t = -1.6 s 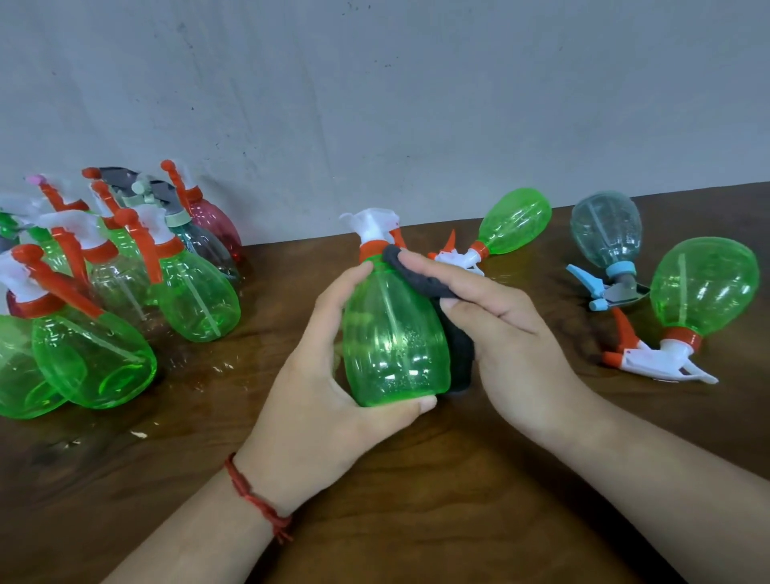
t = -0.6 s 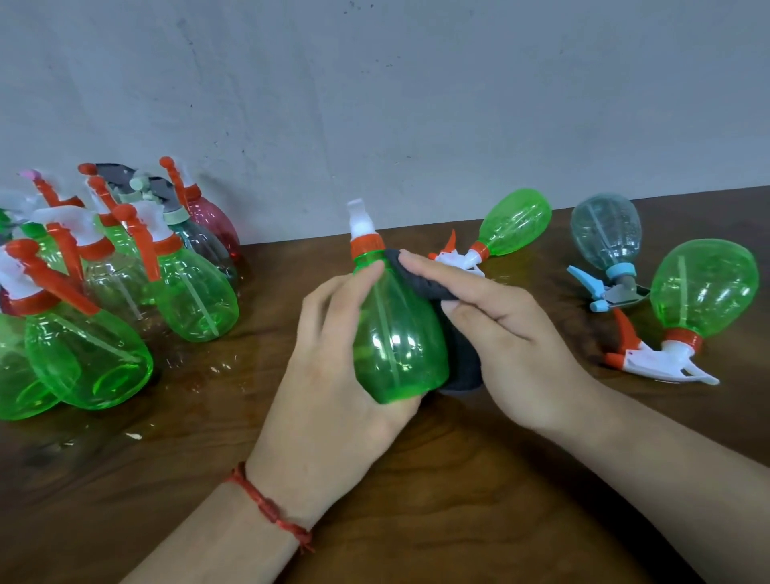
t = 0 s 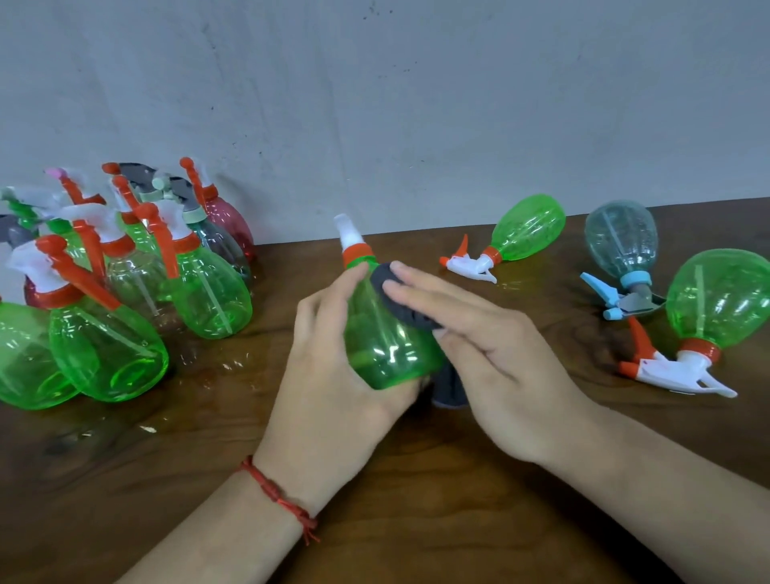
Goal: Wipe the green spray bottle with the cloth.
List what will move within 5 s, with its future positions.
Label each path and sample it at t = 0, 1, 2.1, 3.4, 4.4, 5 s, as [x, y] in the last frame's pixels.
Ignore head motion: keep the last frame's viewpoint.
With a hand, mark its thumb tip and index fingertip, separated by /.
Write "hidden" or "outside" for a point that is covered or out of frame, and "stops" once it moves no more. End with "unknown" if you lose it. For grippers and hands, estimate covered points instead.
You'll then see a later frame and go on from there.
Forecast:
green spray bottle with white nozzle tip: [385, 328] [402, 327] [376, 312] [343, 304] [381, 314] [408, 323]
dark gray cloth: [427, 331] [466, 333] [449, 335] [431, 359] [452, 339] [473, 331]
left hand: [431, 381]/[377, 267] [439, 397]/[385, 267] [423, 374]/[356, 262] [406, 346]/[336, 266] [430, 377]/[367, 263] [445, 399]/[387, 266]
right hand: [443, 324]/[391, 288] [460, 306]/[417, 270] [457, 322]/[409, 290] [450, 330]/[396, 296] [458, 322]/[409, 286] [469, 304]/[429, 265]

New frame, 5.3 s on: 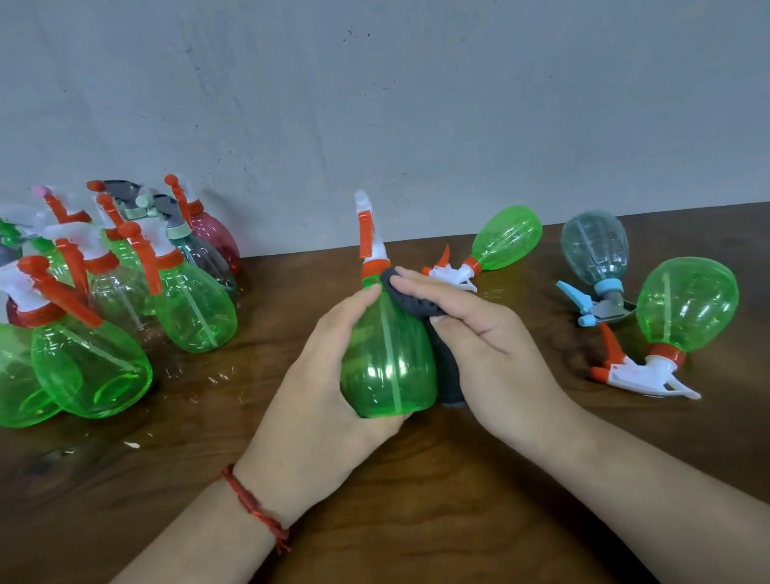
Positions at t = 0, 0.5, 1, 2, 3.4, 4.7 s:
green spray bottle with white nozzle tip: [389, 346] [318, 319] [393, 341] [371, 341] [391, 343] [388, 346]
dark gray cloth: [438, 337] [397, 368] [452, 341] [427, 348] [448, 347] [442, 352]
left hand: [417, 408]/[384, 289] [385, 363]/[318, 280] [433, 417]/[374, 284] [411, 403]/[360, 288] [422, 417]/[368, 286] [430, 415]/[374, 296]
right hand: [442, 322]/[397, 285] [416, 347]/[360, 321] [446, 318]/[405, 282] [435, 329]/[385, 295] [445, 318]/[401, 285] [439, 326]/[399, 293]

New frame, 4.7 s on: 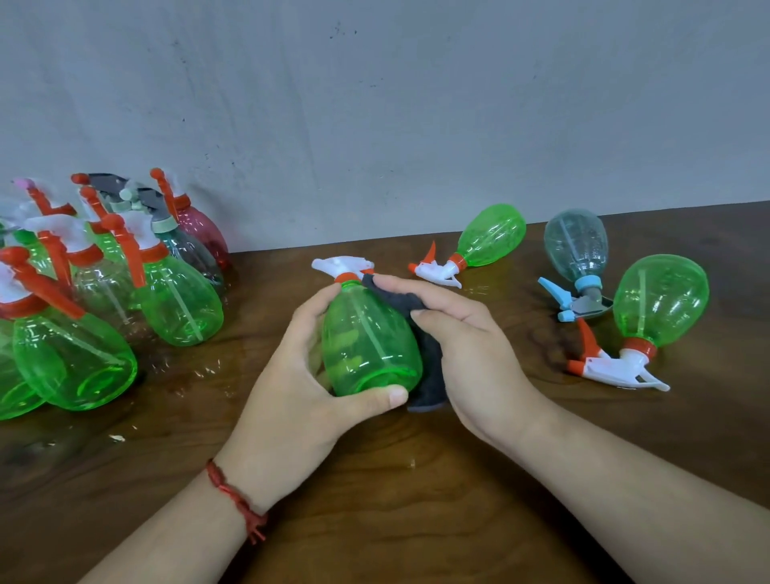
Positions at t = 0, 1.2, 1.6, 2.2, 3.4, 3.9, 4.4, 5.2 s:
green spray bottle with white nozzle tip: [367, 337] [321, 336] [307, 314] [316, 299] [299, 310] [348, 360] [362, 371] [338, 354]
dark gray cloth: [421, 344] [378, 352] [376, 352] [359, 410] [378, 358] [447, 252] [419, 265] [411, 313]
left hand: [407, 404]/[354, 289] [310, 310]/[345, 298] [304, 308]/[271, 242] [341, 336]/[257, 227] [304, 330]/[256, 238] [366, 383]/[346, 273] [385, 394]/[369, 285] [348, 373]/[333, 271]
right hand: [419, 319]/[379, 286] [408, 343]/[348, 322] [402, 335]/[359, 315] [366, 349]/[334, 334] [381, 336]/[360, 295] [460, 256]/[451, 206] [454, 284]/[412, 253] [433, 299]/[399, 272]

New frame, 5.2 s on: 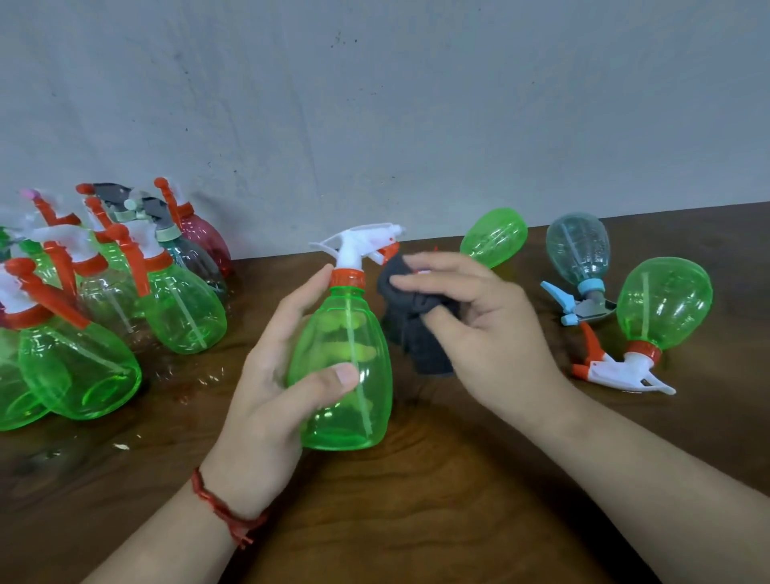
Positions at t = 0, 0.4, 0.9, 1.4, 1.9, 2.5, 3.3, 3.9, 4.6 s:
green spray bottle with white nozzle tip: [343, 361] [326, 338] [330, 330] [344, 336] [347, 341] [371, 353] [350, 361] [359, 374] [336, 332]
dark gray cloth: [415, 319] [412, 366] [406, 374] [413, 366] [451, 263] [400, 283] [434, 321] [436, 299] [402, 379]
left hand: [353, 381]/[336, 279] [324, 323]/[312, 288] [361, 329]/[290, 273] [306, 309]/[304, 271] [388, 375]/[325, 257] [412, 385]/[366, 268] [374, 341]/[322, 261] [387, 355]/[337, 269] [339, 357]/[314, 285]
right hand: [436, 305]/[403, 279] [416, 340]/[387, 309] [408, 348]/[380, 315] [418, 344]/[392, 312] [471, 271]/[443, 235] [426, 301]/[381, 271] [463, 301]/[421, 285] [456, 297]/[410, 268] [414, 358]/[365, 304]

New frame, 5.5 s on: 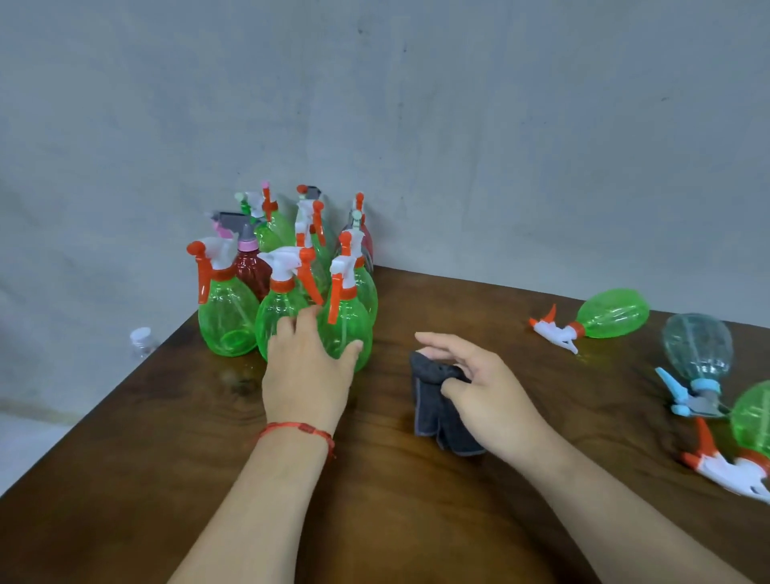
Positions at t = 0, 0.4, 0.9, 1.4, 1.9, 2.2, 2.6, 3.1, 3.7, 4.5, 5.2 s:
dark gray cloth: [440, 405] [546, 420] [701, 386] [705, 374] [702, 375] [694, 383] [657, 414] [583, 399] [581, 383] [555, 396] [544, 406]
green spray bottle with orange nozzle tip: [608, 314] [608, 314] [608, 314] [619, 316] [555, 315] [507, 332] [508, 362] [504, 350] [505, 379] [481, 344] [465, 332]
left hand: [361, 338]/[320, 305] [423, 391]/[413, 389] [583, 377]/[598, 364] [609, 302]/[623, 294] [561, 303]/[590, 301] [555, 335]/[509, 310] [533, 400]/[490, 325] [551, 390]/[514, 317] [525, 429]/[532, 329] [527, 401]/[498, 299] [513, 385]/[479, 296]
right hand: [457, 383]/[414, 336] [556, 389]/[534, 363] [712, 372]/[711, 344] [704, 374]/[708, 348] [697, 377]/[702, 348] [694, 376]/[696, 350] [659, 396]/[650, 371] [585, 372]/[572, 363] [589, 370]/[577, 336] [576, 389]/[534, 364] [570, 396]/[525, 372]

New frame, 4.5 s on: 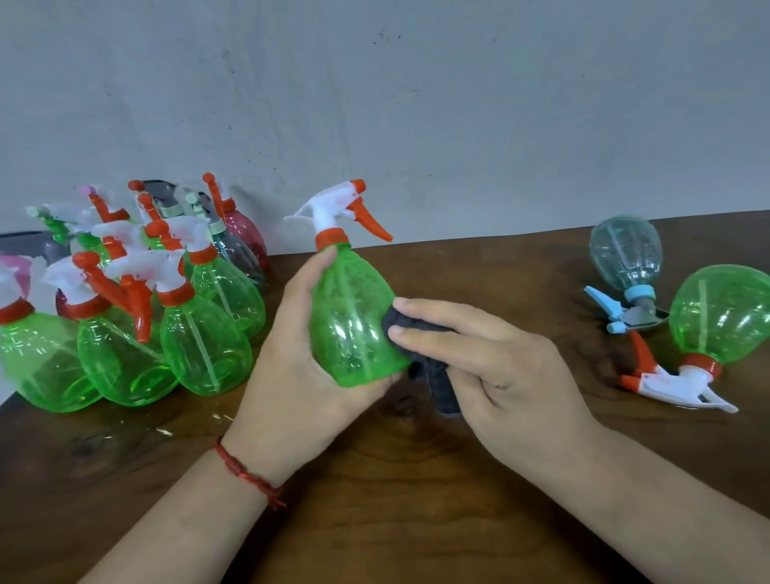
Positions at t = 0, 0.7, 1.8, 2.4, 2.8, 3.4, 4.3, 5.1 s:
dark gray cloth: [428, 359] [423, 373] [438, 367] [475, 350] [428, 365] [475, 341] [469, 347] [461, 359]
green spray bottle with orange nozzle tip: [355, 315] [341, 308] [363, 317] [422, 353] [354, 317] [427, 357] [420, 356] [403, 335]
left hand: [407, 373]/[343, 255] [395, 356]/[325, 258] [414, 367]/[342, 266] [445, 420]/[410, 288] [412, 367]/[339, 264] [450, 434]/[416, 290] [443, 417]/[415, 290] [443, 396]/[388, 278]
right hand: [452, 342]/[396, 325] [454, 353]/[392, 337] [461, 343]/[411, 311] [477, 322]/[438, 288] [451, 353]/[399, 319] [466, 318]/[437, 277] [470, 322]/[429, 282] [456, 334]/[418, 291]

